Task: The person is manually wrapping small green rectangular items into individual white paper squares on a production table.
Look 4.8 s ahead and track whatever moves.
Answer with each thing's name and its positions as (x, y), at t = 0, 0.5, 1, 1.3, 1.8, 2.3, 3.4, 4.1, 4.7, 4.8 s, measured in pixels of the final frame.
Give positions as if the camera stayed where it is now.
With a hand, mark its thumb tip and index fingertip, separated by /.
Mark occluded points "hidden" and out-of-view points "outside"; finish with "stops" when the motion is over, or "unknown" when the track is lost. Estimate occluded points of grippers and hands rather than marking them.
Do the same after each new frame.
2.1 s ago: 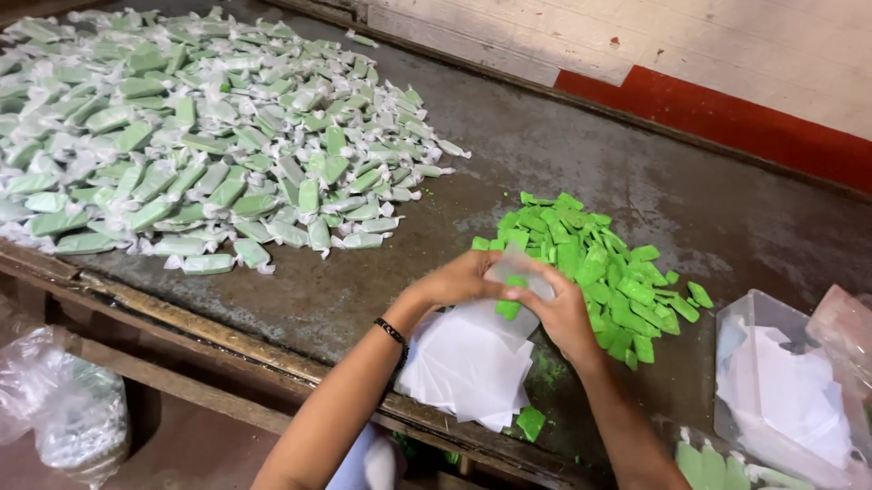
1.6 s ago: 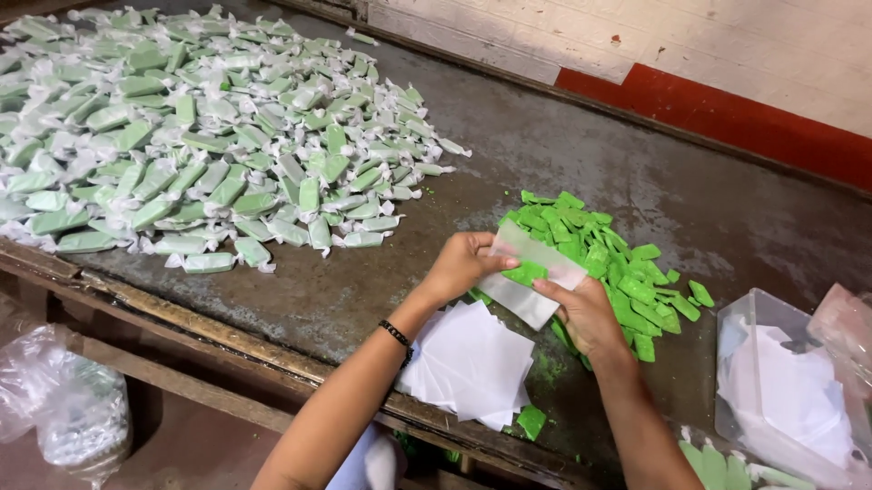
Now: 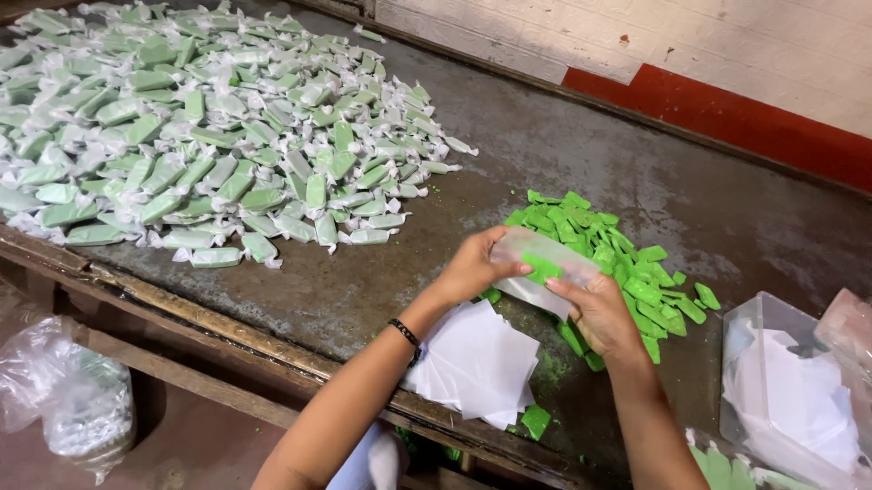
green rectangular candy: (541, 268) (544, 268) (544, 270) (559, 260) (534, 275) (539, 277) (560, 291) hidden hidden hidden
white paper wrapper: (542, 269) (546, 267) (544, 270) (558, 257) (541, 270) (542, 270) (560, 291) hidden hidden hidden
left hand: (537, 270)/(534, 233) (518, 245)/(518, 227) (538, 269)/(532, 258) (499, 247)/(502, 182) (536, 269)/(522, 262) (540, 274)/(530, 256) (552, 303)/(532, 300) (465, 218)/(437, 177) (466, 311)/(466, 307) (473, 321)/(465, 308)
right hand: (551, 284)/(554, 270) (559, 275)/(560, 265) (555, 279)/(557, 268) (575, 267)/(576, 262) (521, 298)/(566, 246) (548, 279)/(559, 260) (563, 277)/(569, 275) outside (565, 311)/(581, 295) (503, 298)/(507, 257)

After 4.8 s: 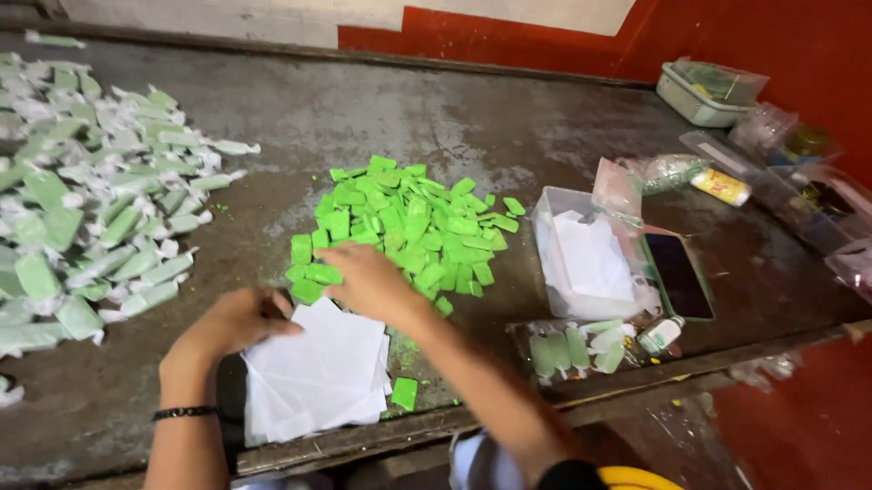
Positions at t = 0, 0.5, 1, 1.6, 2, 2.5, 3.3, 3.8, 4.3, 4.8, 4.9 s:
green rectangular candy: hidden hidden hidden (367, 256) (280, 268) (284, 256) (296, 259) (302, 259) (324, 245) (321, 265) (314, 264)
white paper wrapper: (320, 357) (318, 318) (331, 281) (284, 274) (294, 261) (289, 255) (300, 256) (307, 258) (328, 244) (317, 259) (314, 257)
left hand: (303, 331)/(294, 322) (293, 303)/(295, 307) (309, 290)/(300, 277) (254, 253)/(267, 263) (277, 248)/(286, 242) (284, 257)/(278, 246) (287, 264)/(277, 251) (302, 270)/(291, 249) (225, 266)/(208, 215) (307, 268)/(292, 248) (307, 272)/(292, 243)
right hand: (325, 294)/(310, 252) (312, 318)/(318, 295) (339, 255)/(337, 255) (367, 280)/(368, 247) (288, 286)/(287, 283) (306, 255)/(309, 257) (309, 256)/(315, 259) (309, 261)/(315, 251) (333, 248)/(339, 240) (317, 274)/(327, 217) (326, 267)/(326, 245)

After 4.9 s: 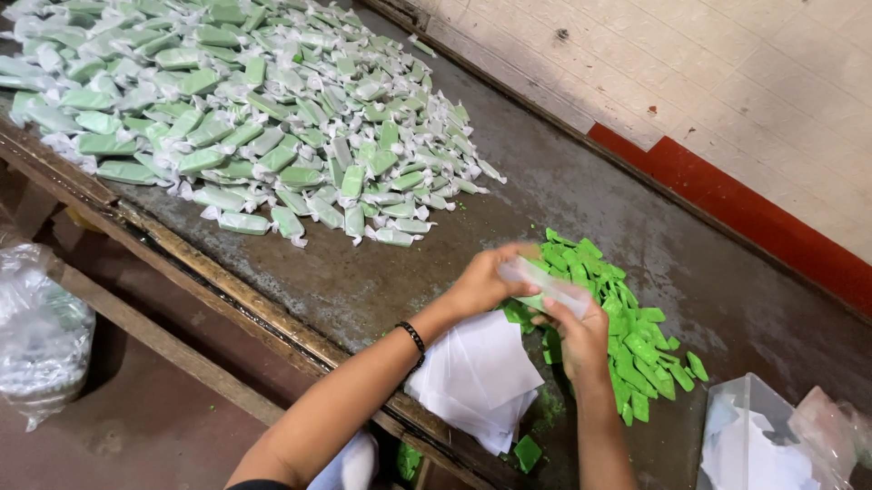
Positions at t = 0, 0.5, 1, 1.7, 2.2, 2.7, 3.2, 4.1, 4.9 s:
green rectangular candy: (542, 293) (548, 289) (553, 324) hidden hidden hidden hidden hidden hidden
white paper wrapper: (545, 287) (548, 289) (553, 324) hidden hidden hidden hidden hidden hidden
green rectangular candy: hidden hidden hidden (543, 297) (530, 290) (535, 290) (551, 285) (544, 295) (565, 254)
white paper wrapper: hidden hidden hidden (494, 326) (523, 284) (533, 285) (554, 285) (544, 294) (565, 254)
left hand: (540, 296)/(542, 267) (537, 297)/(548, 274) (544, 341)/(532, 333) (487, 295)/(475, 282) (512, 272)/(513, 271) (524, 289)/(529, 267) (518, 288)/(551, 247) (534, 287)/(536, 279) (521, 254)/(531, 242)
right hand: (546, 300)/(555, 284) (578, 291)/(574, 292) (556, 306)/(570, 313) (559, 304)/(558, 302) (555, 292)/(552, 288) (552, 292)/(573, 268) (571, 288)/(566, 291) (566, 297)/(566, 291) (581, 286)/(573, 283)

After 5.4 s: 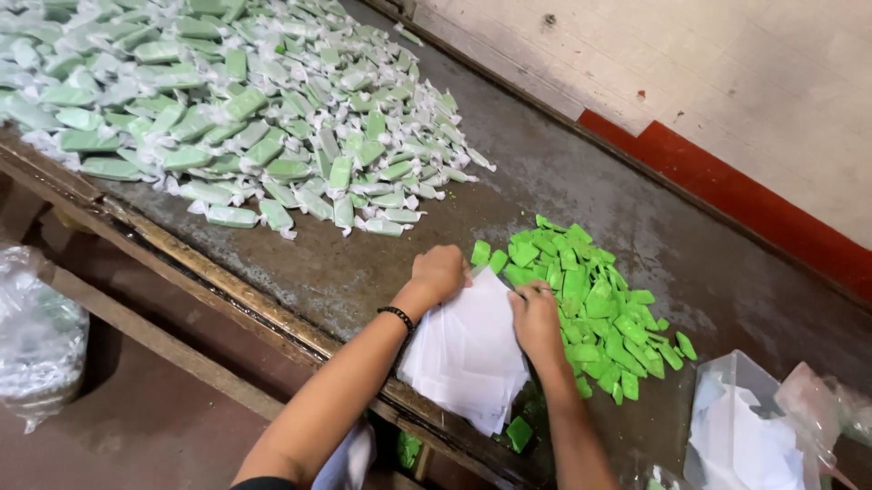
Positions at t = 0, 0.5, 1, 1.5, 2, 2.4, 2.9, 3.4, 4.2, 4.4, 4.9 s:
green rectangular candy: (520, 276) (508, 274) (521, 266) (523, 271) (535, 286) (520, 273) (534, 287) (536, 275) (554, 62) (405, 6) hidden
white paper wrapper: (478, 313) (500, 270) (517, 270) (521, 276) (535, 284) (523, 266) (534, 286) (536, 275) (554, 62) (402, 7) hidden
white paper wrapper: hidden hidden hidden hidden hidden (490, 319) (490, 319) (490, 319) (490, 319) (490, 319) (498, 298)
left hand: (465, 276)/(465, 279) (496, 254)/(493, 253) (514, 264)/(505, 241) (519, 263)/(517, 257) (524, 289)/(523, 280) (515, 264)/(508, 223) (521, 281)/(525, 272) (526, 280)/(539, 258) (483, 219)/(466, 186) (474, 286)/(460, 269) (475, 268)/(475, 270)
right hand: (511, 292)/(514, 291) (531, 276)/(525, 279) (526, 274)/(527, 275) (530, 278)/(535, 273) (534, 291)/(534, 279) (540, 274)/(547, 269) (546, 281)/(546, 277) (560, 273)/(559, 275) (600, 268)/(586, 267) (540, 303)/(554, 295) (570, 281)/(580, 271)

